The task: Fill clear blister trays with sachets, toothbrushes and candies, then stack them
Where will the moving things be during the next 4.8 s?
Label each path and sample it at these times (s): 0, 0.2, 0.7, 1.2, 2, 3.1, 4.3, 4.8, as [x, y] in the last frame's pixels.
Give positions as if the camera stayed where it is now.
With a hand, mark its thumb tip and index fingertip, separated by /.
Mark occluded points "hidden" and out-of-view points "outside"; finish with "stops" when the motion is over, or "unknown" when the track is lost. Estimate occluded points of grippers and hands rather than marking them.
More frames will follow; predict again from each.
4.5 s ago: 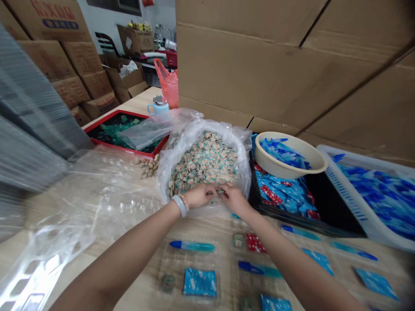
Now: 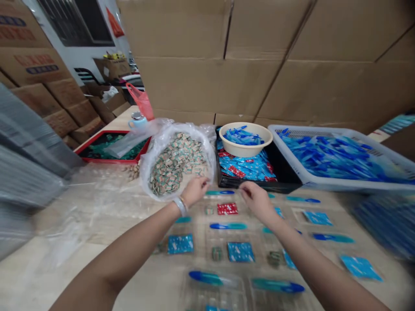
left hand: [210, 185]/[211, 182] [190, 169]/[191, 169] [192, 158]/[196, 151] [184, 175]/[188, 175] [192, 166]/[194, 165] [188, 173]/[189, 171] [188, 171]/[187, 172] [190, 176]/[194, 174]
right hand: [242, 191]/[238, 191] [197, 170]/[198, 178] [199, 168]/[198, 163] [195, 173]/[193, 171] [200, 169]/[197, 170] [190, 173]/[192, 173] [191, 172]/[196, 173] [192, 176]/[191, 175]

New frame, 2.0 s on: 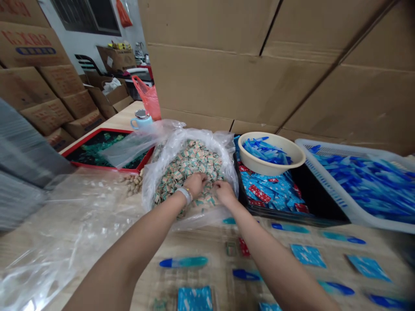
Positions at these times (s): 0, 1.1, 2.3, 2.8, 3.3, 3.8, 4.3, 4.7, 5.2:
small stack of green-and-tan candies: hidden [200, 197] [201, 197] [203, 198] [200, 207] [200, 208] [201, 210] [199, 210] [197, 211]
left hand: [206, 183]/[208, 181] [204, 195]/[204, 192] [204, 192]/[202, 193] [206, 198]/[210, 195] [200, 210]/[209, 202] [200, 210]/[208, 205] [201, 211]/[206, 212] [198, 214]/[205, 199] [194, 216]/[199, 216]
right hand: [216, 187]/[210, 188] [207, 197]/[208, 195] [208, 195]/[213, 195] [209, 198]/[208, 198] [209, 207]/[204, 207] [206, 210]/[203, 209] [211, 210]/[206, 209] [207, 210]/[203, 208] [216, 213]/[210, 214]

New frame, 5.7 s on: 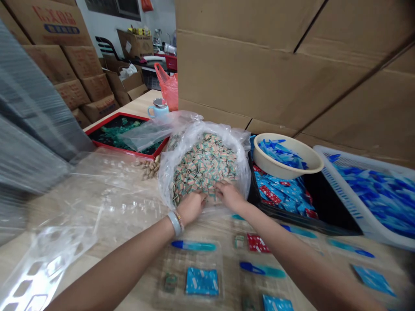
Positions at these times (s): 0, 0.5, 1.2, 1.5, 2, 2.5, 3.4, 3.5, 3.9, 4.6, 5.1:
small stack of green-and-tan candies: [205, 200] [198, 195] [202, 195] [205, 194] [194, 194] [192, 199] [206, 198] [203, 195] [211, 204] [196, 196] [207, 201]
small stack of green-and-tan candies: hidden hidden [213, 191] [212, 190] [205, 192] [208, 197] [219, 193] [218, 194] [218, 200] [207, 195] [213, 200]
left hand: [205, 201]/[209, 201] [199, 196]/[205, 194] [204, 196]/[208, 197] [206, 199]/[212, 200] [194, 198]/[198, 198] [192, 200]/[198, 198] [206, 197]/[208, 197] [205, 196]/[207, 197] [213, 207]/[215, 207] [197, 197]/[201, 193] [205, 202]/[212, 202]
right hand: [217, 192]/[213, 191] [213, 194]/[209, 196] [213, 189]/[212, 189] [213, 190]/[207, 190] [209, 195]/[203, 192] [214, 202]/[209, 201] [219, 194]/[218, 190] [219, 196]/[216, 192] [219, 201]/[212, 198] [211, 198]/[203, 196] [215, 204]/[209, 201]

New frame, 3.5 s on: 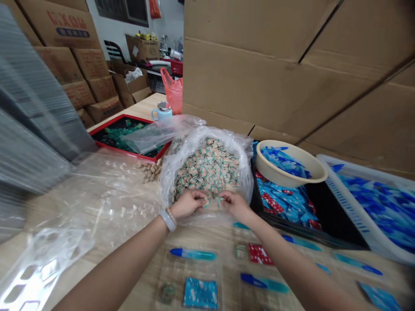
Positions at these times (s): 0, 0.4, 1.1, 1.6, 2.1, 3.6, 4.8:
small stack of green-and-tan candies: [204, 201] [212, 211] [197, 201] [208, 207] hidden [356, 279] [365, 289]
small stack of green-and-tan candies: [219, 200] [219, 206] [208, 201] [215, 206] hidden outside outside
left hand: [207, 202]/[208, 203] [214, 214]/[217, 214] [198, 202]/[202, 198] [207, 209]/[213, 209] [209, 209]/[211, 210] [387, 301]/[378, 300] outside/[387, 309]
right hand: [220, 202]/[217, 199] [221, 207]/[213, 204] [212, 204]/[204, 201] [216, 210]/[210, 207] [214, 207]/[209, 207] outside outside

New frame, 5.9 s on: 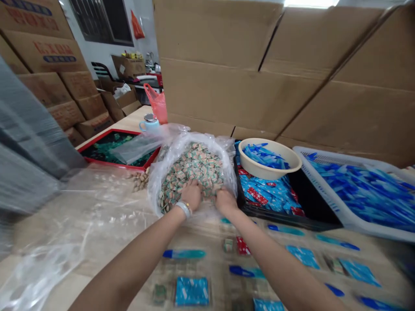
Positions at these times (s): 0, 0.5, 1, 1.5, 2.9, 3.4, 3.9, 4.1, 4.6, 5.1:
small stack of green-and-tan candies: hidden [205, 200] [207, 202] [206, 205] [205, 203] [201, 201] [202, 204] [197, 202] [193, 192] [199, 190]
left hand: [204, 193]/[203, 192] [204, 202]/[209, 199] [206, 204]/[211, 202] [205, 206]/[210, 205] [203, 207]/[205, 205] [200, 204]/[204, 202] [200, 205]/[203, 206] [197, 200]/[201, 202] [194, 195]/[197, 192] [198, 193]/[203, 193]
right hand: [214, 196]/[214, 196] [214, 205]/[210, 204] [215, 204]/[210, 204] [215, 208]/[212, 206] [212, 200]/[209, 202] [213, 202]/[210, 201] [212, 204]/[207, 205] [207, 206]/[204, 207] [211, 208]/[206, 206] [212, 196]/[204, 194]

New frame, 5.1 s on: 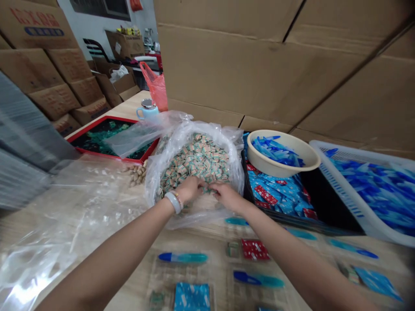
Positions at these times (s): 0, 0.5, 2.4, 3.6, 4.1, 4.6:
small stack of green-and-tan candies: [202, 187] [201, 194] [206, 187] [204, 209] [203, 208] [205, 204]
small stack of green-and-tan candies: hidden [213, 198] [218, 202] [218, 205] [215, 207] [213, 205]
left hand: [201, 191]/[206, 191] [200, 197]/[206, 194] [199, 189]/[203, 189] [202, 210]/[207, 209] [201, 209]/[206, 209] [203, 205]/[208, 207]
right hand: [215, 195]/[207, 192] [215, 201]/[209, 198] [219, 204]/[212, 203] [220, 206]/[214, 205] [220, 210]/[213, 210] [214, 207]/[210, 206]

